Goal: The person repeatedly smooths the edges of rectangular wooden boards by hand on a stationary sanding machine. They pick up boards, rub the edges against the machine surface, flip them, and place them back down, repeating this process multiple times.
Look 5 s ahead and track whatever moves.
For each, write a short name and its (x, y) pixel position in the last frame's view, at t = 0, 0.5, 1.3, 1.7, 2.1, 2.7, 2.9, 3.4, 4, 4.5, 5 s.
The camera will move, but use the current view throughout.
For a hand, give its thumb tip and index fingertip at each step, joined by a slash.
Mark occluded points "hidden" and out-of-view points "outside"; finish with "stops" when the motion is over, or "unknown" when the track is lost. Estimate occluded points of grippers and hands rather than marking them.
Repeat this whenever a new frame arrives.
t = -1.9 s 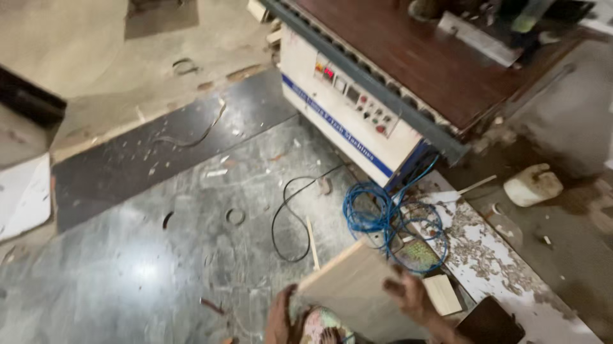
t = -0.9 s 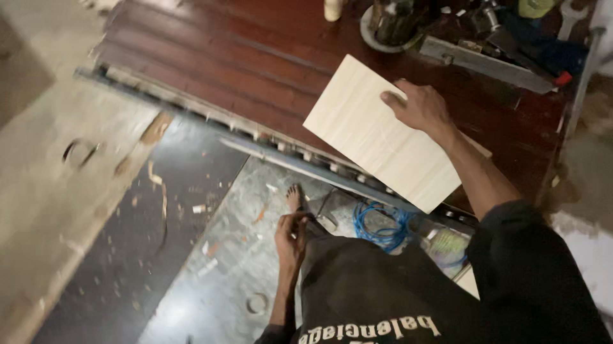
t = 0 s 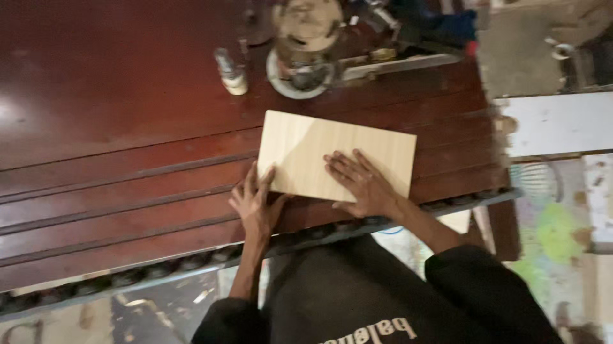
light wood-grain rectangular board: (336, 160) (381, 162) (294, 134) (208, 115) (185, 122) (171, 146) (172, 143) (202, 110) (171, 140) (189, 157) (222, 201)
left hand: (290, 196)/(274, 167) (274, 127)/(261, 113) (209, 110)/(197, 101) (132, 90)/(114, 89) (100, 129)/(105, 126) (141, 223)/(120, 231) (186, 232)/(161, 230) (164, 133)/(168, 128) (158, 191)/(103, 162) (222, 252)/(194, 239) (216, 266)/(186, 253)
right hand: (332, 207)/(327, 164) (390, 207)/(389, 163) (295, 179)/(303, 138) (196, 165)/(215, 120) (184, 167)/(188, 121) (215, 170)/(184, 158) (209, 152)/(177, 136) (222, 141)/(219, 122) (205, 129)/(200, 129) (189, 142)/(175, 135) (260, 239)/(278, 206)

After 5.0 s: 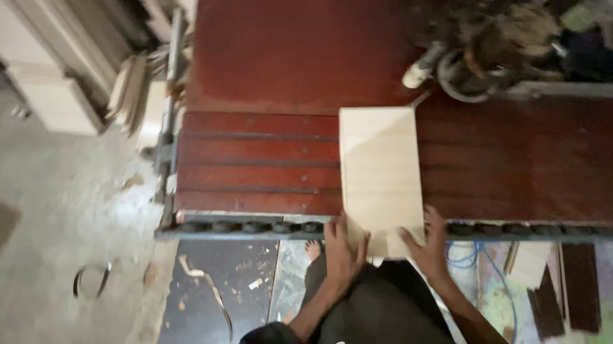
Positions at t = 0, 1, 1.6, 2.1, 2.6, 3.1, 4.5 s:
light wood-grain rectangular board: (381, 182) (216, 169) (207, 173) (193, 173) (195, 170) (206, 177) (215, 176)
left hand: (363, 236)/(342, 215) (165, 191)/(156, 175) (153, 190)/(142, 174) (113, 176)/(111, 167) (110, 159)/(110, 162) (112, 164)/(87, 158) (168, 132)/(208, 68)
right hand: (398, 228)/(423, 205) (252, 175)/(243, 148) (251, 172)/(244, 149) (250, 176)/(244, 150) (249, 177)/(239, 155) (251, 178)/(240, 150) (189, 185)/(191, 145)

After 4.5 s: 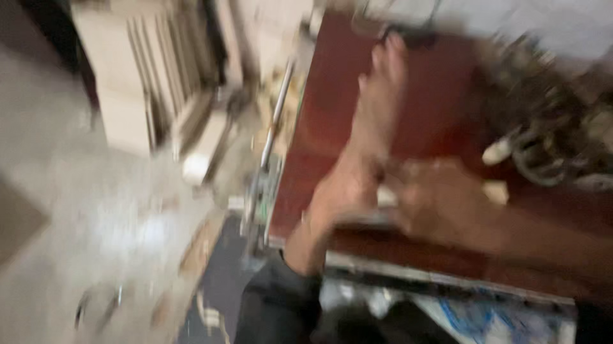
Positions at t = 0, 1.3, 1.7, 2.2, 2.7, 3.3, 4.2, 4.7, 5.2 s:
light wood-grain rectangular board: (402, 201) (413, 188) (459, 199) (433, 209) (420, 188) (413, 184) (422, 184) (406, 179) (406, 191)
left hand: (333, 153)/(360, 101) (334, 155)/(380, 100) (456, 120)/(443, 61) outside (455, 110)/(438, 52) (552, 222)/(558, 116) (430, 179)/(441, 156) (409, 184)/(418, 163) (439, 196)/(440, 172)
right hand: (372, 205)/(377, 169) (388, 203)/(397, 165) (479, 198)/(520, 154) (445, 186)/(462, 163) (440, 181)/(450, 166) (488, 182)/(470, 133) (503, 163)/(490, 135) (479, 166)/(455, 180) (538, 173)/(502, 95)

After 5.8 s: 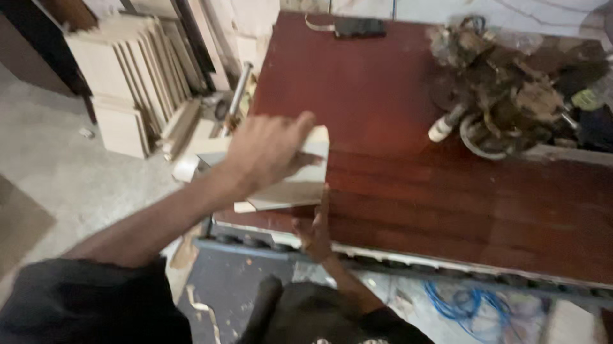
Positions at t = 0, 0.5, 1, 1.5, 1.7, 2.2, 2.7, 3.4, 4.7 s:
light wood-grain rectangular board: (278, 172) (304, 156) (299, 175) (321, 159) (289, 170) (315, 150) (341, 153) (361, 150) (338, 158)
left hand: (322, 166)/(303, 127) (200, 199)/(210, 175) (165, 156)/(190, 79) (286, 140)/(293, 113) (266, 143)/(277, 107) (305, 163)/(289, 129) (307, 169)/(299, 160) (314, 176)/(312, 155) (307, 168)/(306, 140)
right hand: (302, 223)/(329, 182) (344, 129)/(361, 73) (293, 177)/(296, 144) (288, 182)/(277, 153) (279, 180)/(278, 156) (259, 115)/(248, 56) (289, 160)/(269, 81) (225, 178)/(210, 119) (311, 159)/(303, 86)

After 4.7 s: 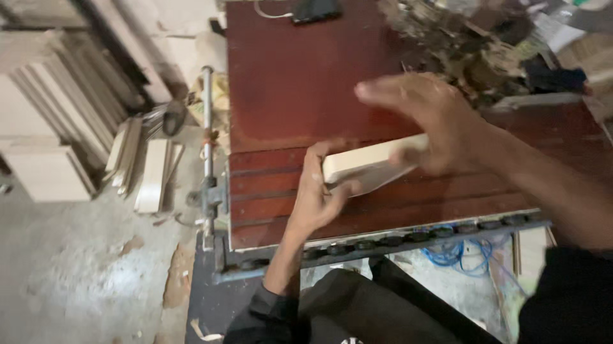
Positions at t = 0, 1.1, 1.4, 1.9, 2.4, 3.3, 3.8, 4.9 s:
light wood-grain rectangular board: (383, 164) (393, 165) (391, 166) (306, 197) (334, 186) (304, 198) (328, 186) (522, 300)
left hand: (355, 181)/(341, 151) (339, 168)/(364, 104) (362, 105)/(363, 67) (516, 190)/(465, 143) (358, 163)/(347, 129) (443, 188)/(434, 141) (362, 196)/(349, 172) outside
right hand: (385, 175)/(357, 99) (374, 184)/(369, 144) (401, 191)/(472, 177) (368, 195)/(384, 165) (330, 196)/(337, 173) (363, 194)/(375, 168) (427, 184)/(406, 159) (522, 326)/(517, 297)

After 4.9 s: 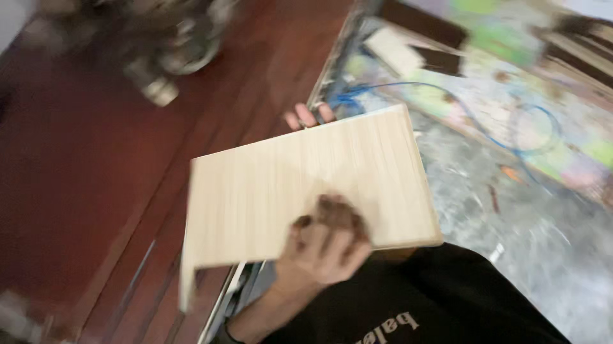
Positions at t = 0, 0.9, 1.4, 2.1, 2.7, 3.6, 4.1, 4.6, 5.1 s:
light wood-grain rectangular board: (306, 191) (582, 82) (567, 3) outside outside outside outside hidden hidden
small light wood-grain board: (393, 53) (393, 53) (393, 53) (393, 53) (393, 53) (393, 53) (393, 53) (393, 53) (432, 34)
left hand: (348, 223)/(343, 220) (556, 85)/(580, 58) outside outside outside outside outside (486, 4)/(487, 8) (456, 22)/(458, 30)
right hand: (334, 196)/(327, 165) outside outside outside outside outside outside outside outside

